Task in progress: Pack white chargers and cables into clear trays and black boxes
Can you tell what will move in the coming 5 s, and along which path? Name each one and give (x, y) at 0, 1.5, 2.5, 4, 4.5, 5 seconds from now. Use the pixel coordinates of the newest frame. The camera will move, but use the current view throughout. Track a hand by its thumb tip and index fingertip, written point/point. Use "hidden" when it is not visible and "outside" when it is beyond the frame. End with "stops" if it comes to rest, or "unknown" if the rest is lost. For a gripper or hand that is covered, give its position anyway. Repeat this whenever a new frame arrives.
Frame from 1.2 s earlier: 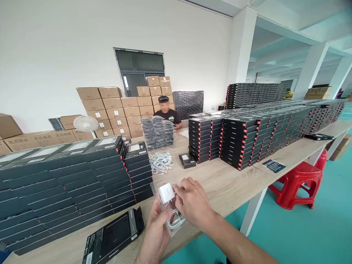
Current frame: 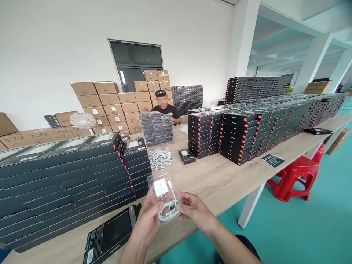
clear tray with white charger and cable: (165, 198) (182, 204) (168, 190) (168, 201) (168, 204) (167, 193)
black charger box with window: (112, 235) (118, 234) (153, 204) (168, 202) (168, 204) (169, 198)
left hand: (167, 202)/(161, 180) (128, 242)/(142, 210) (163, 214)/(160, 180) (156, 193)/(157, 189) (156, 195)/(162, 195) (154, 187)/(155, 183)
right hand: (176, 206)/(171, 196) (191, 196)/(197, 193) (193, 182)/(188, 184) (177, 189)/(178, 185) (174, 191)/(171, 191) (179, 204)/(180, 179)

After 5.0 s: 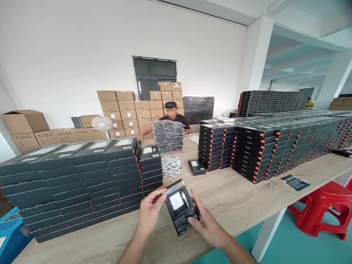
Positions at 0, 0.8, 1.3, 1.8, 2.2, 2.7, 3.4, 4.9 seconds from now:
black charger box with window: (181, 208) (145, 148) (147, 145) stops
coiled white cable: hidden hidden hidden (178, 167) (190, 209) (194, 209) (189, 205) (181, 206)
left hand: (167, 194)/(167, 190) (165, 219)/(171, 214) unknown
right hand: (190, 216)/(192, 189) (152, 148)/(152, 146) (175, 172)/(179, 176) (187, 164)/(188, 168) (199, 191)/(198, 186) (204, 192)/(200, 190) (201, 196)/(200, 201) (192, 210)/(199, 219)

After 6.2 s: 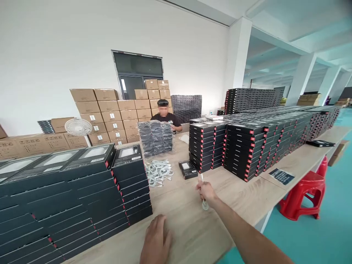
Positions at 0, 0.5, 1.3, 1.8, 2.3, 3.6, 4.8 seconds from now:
coiled white cable: (205, 201) (216, 184) (216, 184) (216, 184) (216, 184) (213, 188) (188, 221)
black charger box with window: (188, 169) (185, 171) (167, 236) (163, 257) (154, 245) outside outside
right hand: (194, 177)/(196, 187) (177, 184)/(180, 176) (190, 233)/(189, 228) (184, 251)/(177, 224) (181, 229)/(174, 232) (214, 192)/(210, 193) (198, 203)/(188, 203)

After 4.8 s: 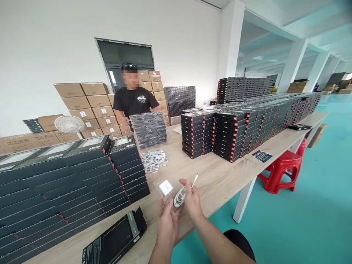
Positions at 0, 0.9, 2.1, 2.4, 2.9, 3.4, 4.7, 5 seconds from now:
coiled white cable: (180, 197) (173, 201) (175, 214) (172, 219) (170, 222) (173, 220) (172, 224) (177, 243)
clear tray with white charger: (169, 196) (163, 193) (161, 199) (162, 202) (162, 205) (163, 206) (160, 209) (162, 218)
left hand: (174, 197)/(168, 190) (169, 198)/(160, 189) (170, 204)/(163, 186) (170, 205)/(159, 182) (169, 208)/(161, 186) (168, 207)/(158, 189) (166, 212)/(156, 192) (167, 221)/(154, 195)
right hand: (186, 180)/(179, 181) (175, 197)/(175, 192) (181, 189)/(184, 185) (176, 190)/(168, 183) (172, 195)/(168, 192) (175, 198)/(165, 190) (171, 202)/(163, 191) (175, 210)/(165, 196)

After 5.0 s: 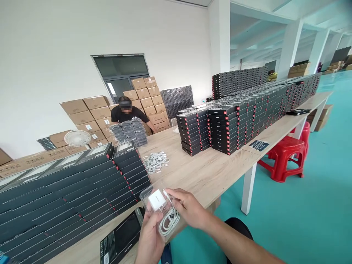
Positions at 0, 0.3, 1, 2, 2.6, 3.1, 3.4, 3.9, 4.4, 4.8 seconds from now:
coiled white cable: (169, 220) (166, 228) (182, 163) (163, 143) (149, 156) (182, 168) (164, 159) (171, 155) (174, 141) (177, 139)
black charger box with window: (122, 238) (122, 238) (122, 238) (122, 238) (122, 238) (125, 250) (160, 212) (163, 191) (171, 165) (179, 158)
clear tray with white charger: (162, 208) (157, 214) (178, 159) (156, 139) (146, 152) (181, 163) (168, 154) (174, 151) (175, 137) (170, 136)
left hand: (165, 209)/(155, 190) (163, 216)/(152, 195) (180, 156)/(174, 155) (157, 135)/(151, 138) (145, 150)/(148, 147) (135, 235)/(140, 208) (162, 196)/(156, 178) (170, 173)/(162, 155) (174, 152)/(163, 138) (165, 135)/(148, 139)
right hand: (173, 200)/(163, 189) (171, 206)/(164, 193) (181, 150)/(181, 156) (162, 131)/(158, 136) (152, 142)/(153, 146) (179, 149)/(180, 154) (175, 143)/(177, 147) (179, 141)/(178, 147) (174, 133)/(169, 137) (170, 132)/(175, 135)

